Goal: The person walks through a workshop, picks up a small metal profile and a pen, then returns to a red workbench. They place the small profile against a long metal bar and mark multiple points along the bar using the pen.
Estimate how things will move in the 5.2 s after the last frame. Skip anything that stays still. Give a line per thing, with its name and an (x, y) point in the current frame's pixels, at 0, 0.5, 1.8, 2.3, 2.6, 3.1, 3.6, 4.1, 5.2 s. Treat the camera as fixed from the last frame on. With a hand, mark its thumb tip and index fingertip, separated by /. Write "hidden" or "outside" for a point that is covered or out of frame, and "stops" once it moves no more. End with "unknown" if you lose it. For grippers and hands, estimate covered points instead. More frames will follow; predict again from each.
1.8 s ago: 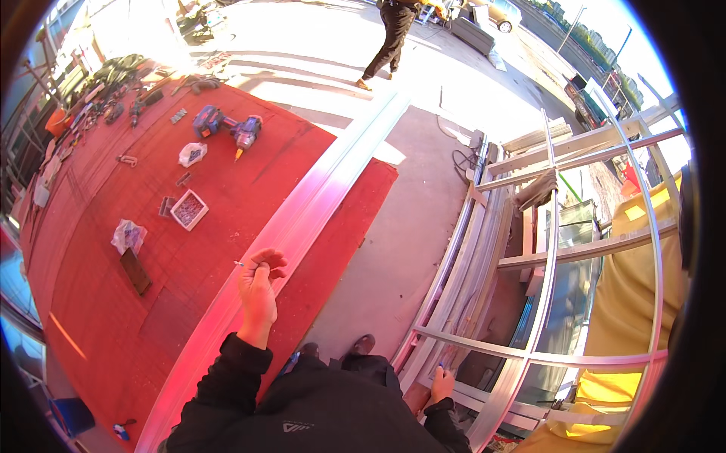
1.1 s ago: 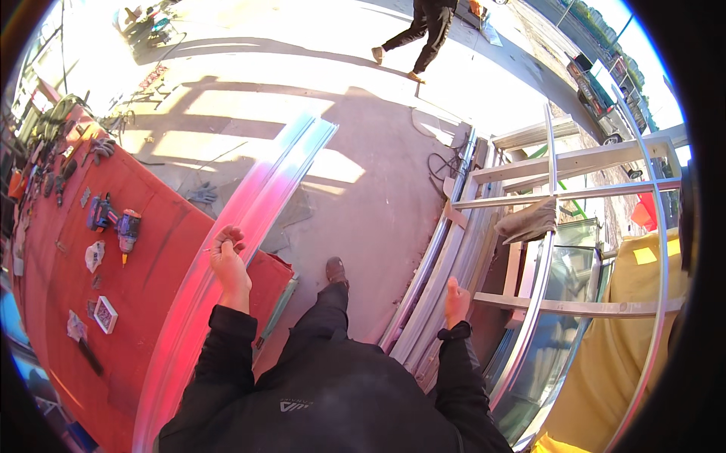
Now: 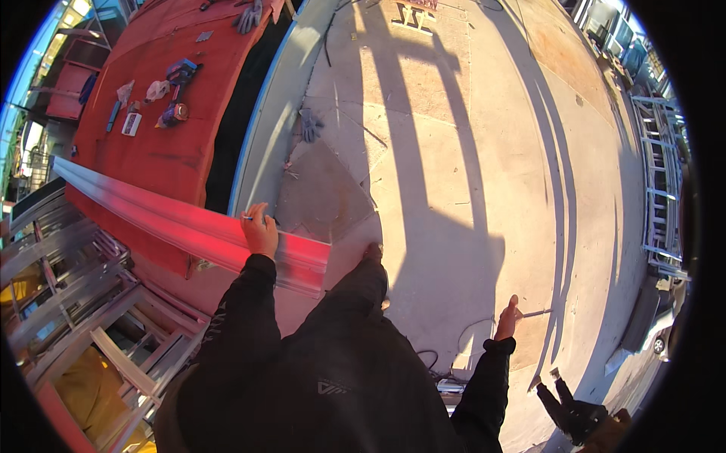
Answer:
long aluminum bar: (176, 223) (151, 210) (131, 78) stops
cigarette with blue filter: (247, 217) (254, 233) (293, 49) (303, 7) outside outside outside outside hidden
left hand: (265, 217)/(265, 205) (272, 229)/(268, 218) (296, 47)/(289, 46) (307, 4)/(300, 5) outside outside outside outside outside
right hand: (514, 295)/(506, 316) (494, 210)/(499, 231) (450, 40)/(462, 51) (433, 15)/(447, 26) outside outside outside outside outside

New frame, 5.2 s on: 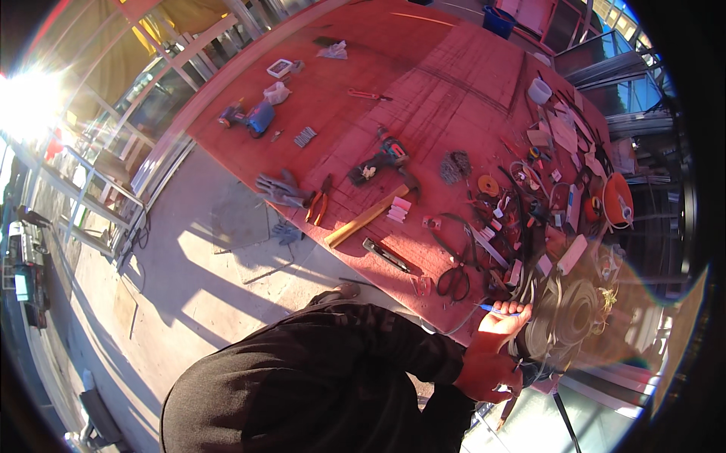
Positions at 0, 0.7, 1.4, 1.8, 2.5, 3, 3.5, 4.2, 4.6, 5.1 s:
small aluminum profile piece: (297, 66) (297, 66) (299, 67) (323, 66) (311, 215) (245, 414) outside outside hidden hidden
blue pen: (499, 310) (449, 299) (384, 280) (351, 311) (305, 268) (240, 413) outside outside hidden hidden
cigarette with blue filter: hidden (383, 157) hidden hidden hidden hidden hidden hidden outside hidden
left hand: (502, 398)/(512, 391) (395, 178)/(401, 169) (305, 87)/(303, 84) (322, 78)/(324, 74) (309, 221)/(316, 234) (261, 388)/(262, 395) outside outside outside unknown
right hand: (531, 308)/(517, 317) (517, 356)/(500, 363) (416, 282)/(398, 284) (381, 335)/(363, 322) (291, 244)/(356, 271) (250, 395)/(268, 433) outside outside unknown

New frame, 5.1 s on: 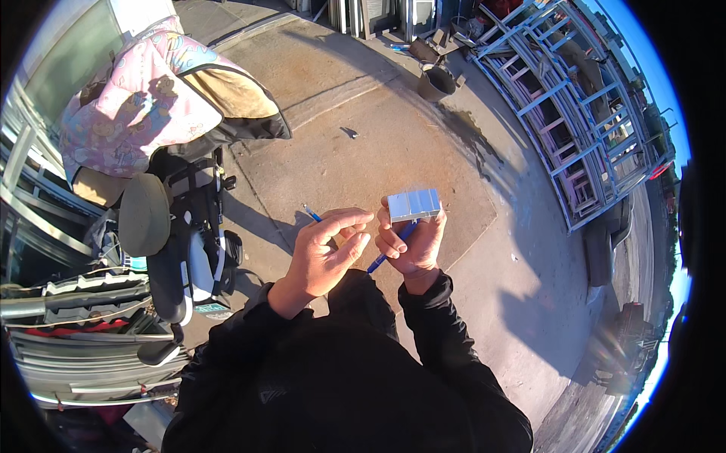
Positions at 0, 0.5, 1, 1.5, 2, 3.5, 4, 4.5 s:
small aluminum profile piece: (414, 205) (351, 31) outside outside outside outside outside outside
blue pen: (392, 246) (377, 33) outside outside outside outside outside outside
cigarette with blue filter: (312, 213) (309, 30) outside outside hidden outside outside outside
left hand: (362, 237)/(368, 217) (348, 32)/(337, 30) outside outside outside outside outside outside
right hand: (445, 202)/(386, 202) (359, 26)/(355, 31) outside outside outside outside outside outside

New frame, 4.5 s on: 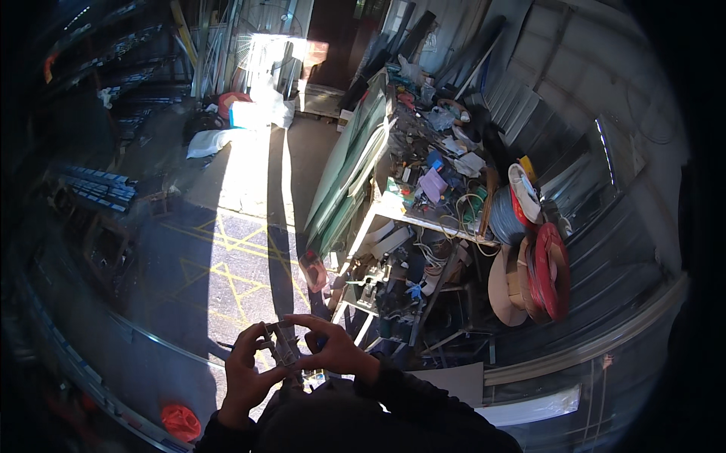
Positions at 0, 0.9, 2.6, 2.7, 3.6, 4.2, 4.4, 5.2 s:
small aluminum profile piece: (282, 343) (197, 174) (156, 78) (155, 77) (144, 64) (149, 55) (145, 52) (143, 43)
blue pen: (318, 341) (218, 166) (166, 76) (165, 75) (152, 62) (151, 57) (149, 54) (146, 46)
cigarette with blue filter: (225, 347) (165, 182) (144, 81) (143, 80) (135, 66) (135, 32) (135, 35) (135, 46)
left hand: (291, 370)/(263, 327) (197, 182)/(187, 170) (155, 76)/(152, 78) (154, 75)/(151, 77) (144, 63)/(140, 65) (135, 32)/(138, 28) (140, 32)/(140, 30) (143, 44)/(139, 44)
right hand: (296, 367)/(287, 318) (206, 183)/(199, 165) (159, 80)/(160, 78) (159, 79)/(160, 77) (147, 63)/(147, 64) (150, 54)/(151, 56) (147, 52)/(148, 52) (146, 42)/(141, 46)

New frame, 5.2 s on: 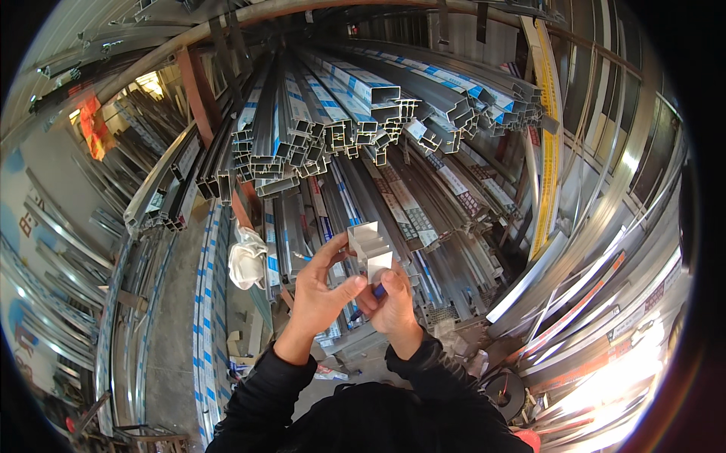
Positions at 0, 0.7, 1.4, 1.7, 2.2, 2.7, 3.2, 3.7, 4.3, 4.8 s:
small aluminum profile piece: (370, 249) (341, 227) (344, 227) (347, 226) (345, 224) (346, 225) (351, 222) (357, 221) (372, 207) (345, 216)
blue pen: (378, 292) (360, 280) (362, 279) (360, 279) (358, 275) (359, 273) (365, 272) (372, 269) (384, 251) (345, 280)
cigarette with blue filter: (303, 257) (277, 230) (282, 227) (286, 225) (283, 223) (288, 223) (293, 224) (302, 225) (293, 265) (218, 371)
left hand: (362, 275)/(343, 234) (331, 262)/(325, 202) (334, 258)/(326, 199) (336, 255)/(328, 197) (334, 251)/(326, 196) unknown
right hand: (389, 274)/(363, 248) (357, 249)/(347, 241) (366, 243)/(354, 235) (373, 242)/(358, 233) (367, 237)/(355, 229) (369, 237)/(357, 231) (373, 234)/(359, 228) (380, 233)/(363, 228) (394, 220)/(376, 214) (369, 237)/(347, 226)

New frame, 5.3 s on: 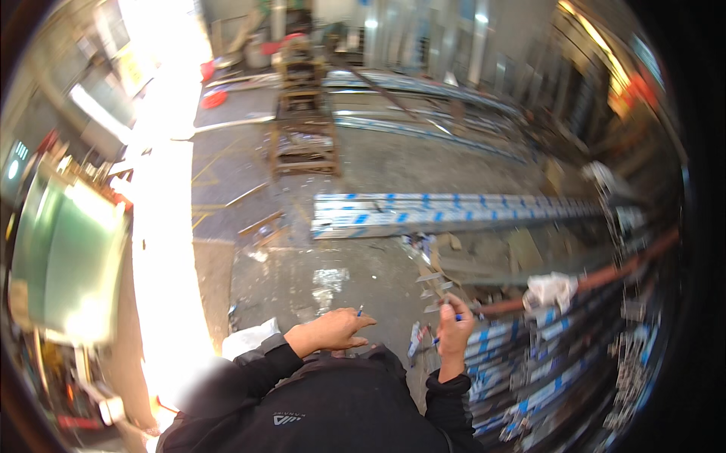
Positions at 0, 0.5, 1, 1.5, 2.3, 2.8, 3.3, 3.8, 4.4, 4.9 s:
small aluminum profile piece: (436, 285) (242, 204) (164, 154) (158, 126) (137, 92) (143, 77) (152, 56) (164, 44) (178, 27) (190, 20)
blue pen: (451, 324) (267, 199) (178, 144) (165, 121) (142, 86) (146, 74) (155, 54) (166, 42) (181, 25) (191, 19)
cigarette with blue filter: (360, 313) (189, 242) (113, 170) (85, 110) (89, 82) hidden hidden hidden hidden (170, 11)
left hand: (365, 342)/(374, 320) (204, 248)/(204, 237) (119, 172)/(121, 158) (88, 107)/(91, 97) (92, 80)/(94, 73) (100, 57)/(104, 52) (115, 37)/(120, 32) (131, 24)/(135, 20) (150, 9)/(154, 6) (168, 11)/(171, 12)
right hand: (445, 305)/(446, 294) (252, 202)/(252, 199) (169, 148)/(170, 149) (159, 124)/(162, 125) (138, 88)/(140, 88) (143, 76)/(145, 76) (153, 55)/(154, 55) (164, 43)/(165, 43) (178, 26)/(180, 27) (189, 20)/(190, 20)

